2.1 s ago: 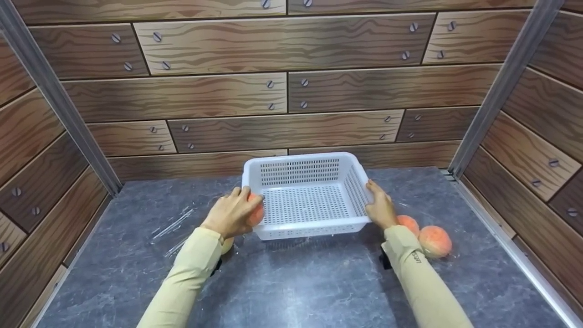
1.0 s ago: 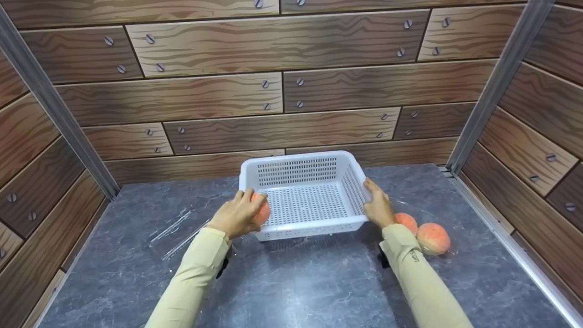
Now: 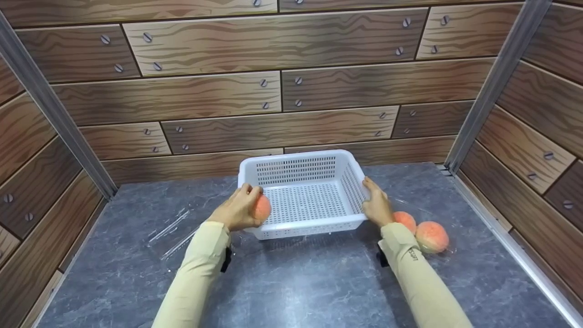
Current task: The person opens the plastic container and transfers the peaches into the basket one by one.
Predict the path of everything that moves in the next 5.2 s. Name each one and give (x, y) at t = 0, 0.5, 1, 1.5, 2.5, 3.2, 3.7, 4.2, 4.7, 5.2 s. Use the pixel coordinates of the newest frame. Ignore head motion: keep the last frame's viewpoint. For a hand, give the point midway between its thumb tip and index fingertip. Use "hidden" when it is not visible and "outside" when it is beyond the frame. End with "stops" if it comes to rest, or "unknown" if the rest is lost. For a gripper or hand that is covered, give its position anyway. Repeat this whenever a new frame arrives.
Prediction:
orange-yellow peach: (260, 208) (261, 209) (263, 210) (264, 211) (268, 216) (269, 218) (269, 218) (270, 215) (273, 206) (273, 206)

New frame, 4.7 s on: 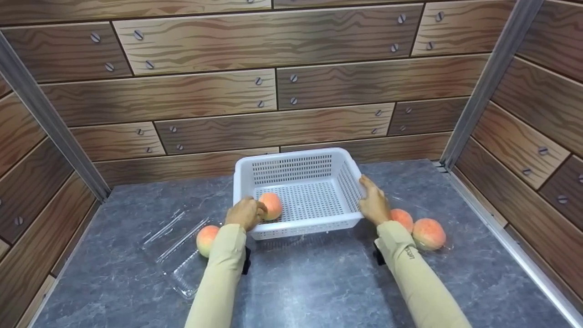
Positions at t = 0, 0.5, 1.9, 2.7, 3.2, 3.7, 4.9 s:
left hand: (274, 219) (273, 214) (250, 209) (239, 226) (230, 236) (227, 240) (227, 243)

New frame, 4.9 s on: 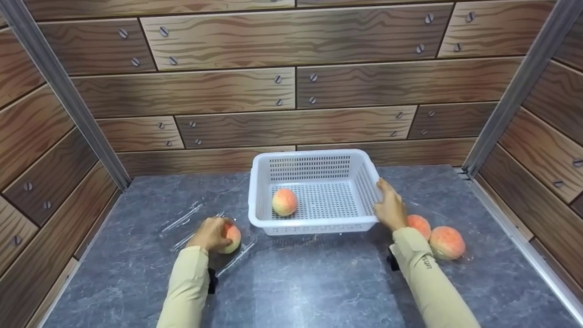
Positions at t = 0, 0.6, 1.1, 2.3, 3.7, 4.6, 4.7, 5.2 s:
orange-yellow peach: (228, 239) (229, 239) (229, 240) (230, 226) (247, 201) (270, 203) stops
left hand: (242, 237) (244, 238) (243, 242) (243, 230) (261, 206) (282, 206) stops

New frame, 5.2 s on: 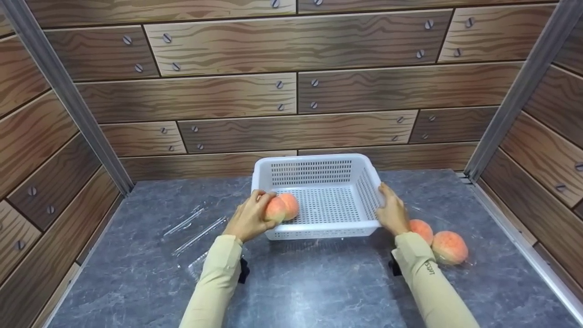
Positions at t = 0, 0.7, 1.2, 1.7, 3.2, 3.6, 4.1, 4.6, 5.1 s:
orange-yellow peach: (274, 210) (278, 209) (282, 210) (283, 211) (284, 218) stops

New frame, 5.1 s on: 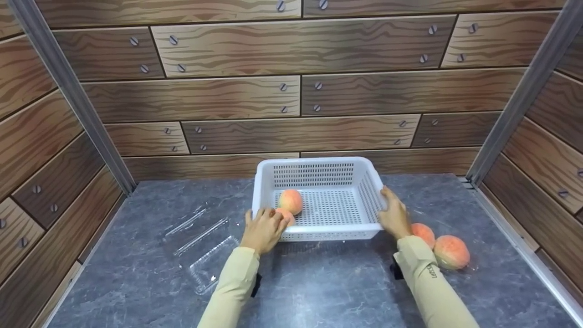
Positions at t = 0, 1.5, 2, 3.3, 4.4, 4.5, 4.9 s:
clear plastic clamshell container: (201, 239) (201, 239) (201, 239) hidden (208, 223) stops
left hand: (293, 221) (273, 238) (263, 244) unknown

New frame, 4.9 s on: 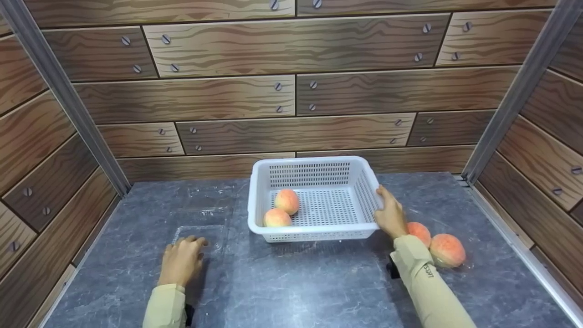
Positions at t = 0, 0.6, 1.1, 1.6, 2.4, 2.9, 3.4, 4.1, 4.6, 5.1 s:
left hand: (217, 252) (240, 231) (265, 226) (268, 228) (270, 228) (270, 227) (269, 227) (270, 226) (274, 224) (301, 226)
right hand: (386, 203) (386, 202) (386, 203) (386, 203) (386, 203) (386, 202) (384, 202) (398, 202) (412, 215) (420, 225)

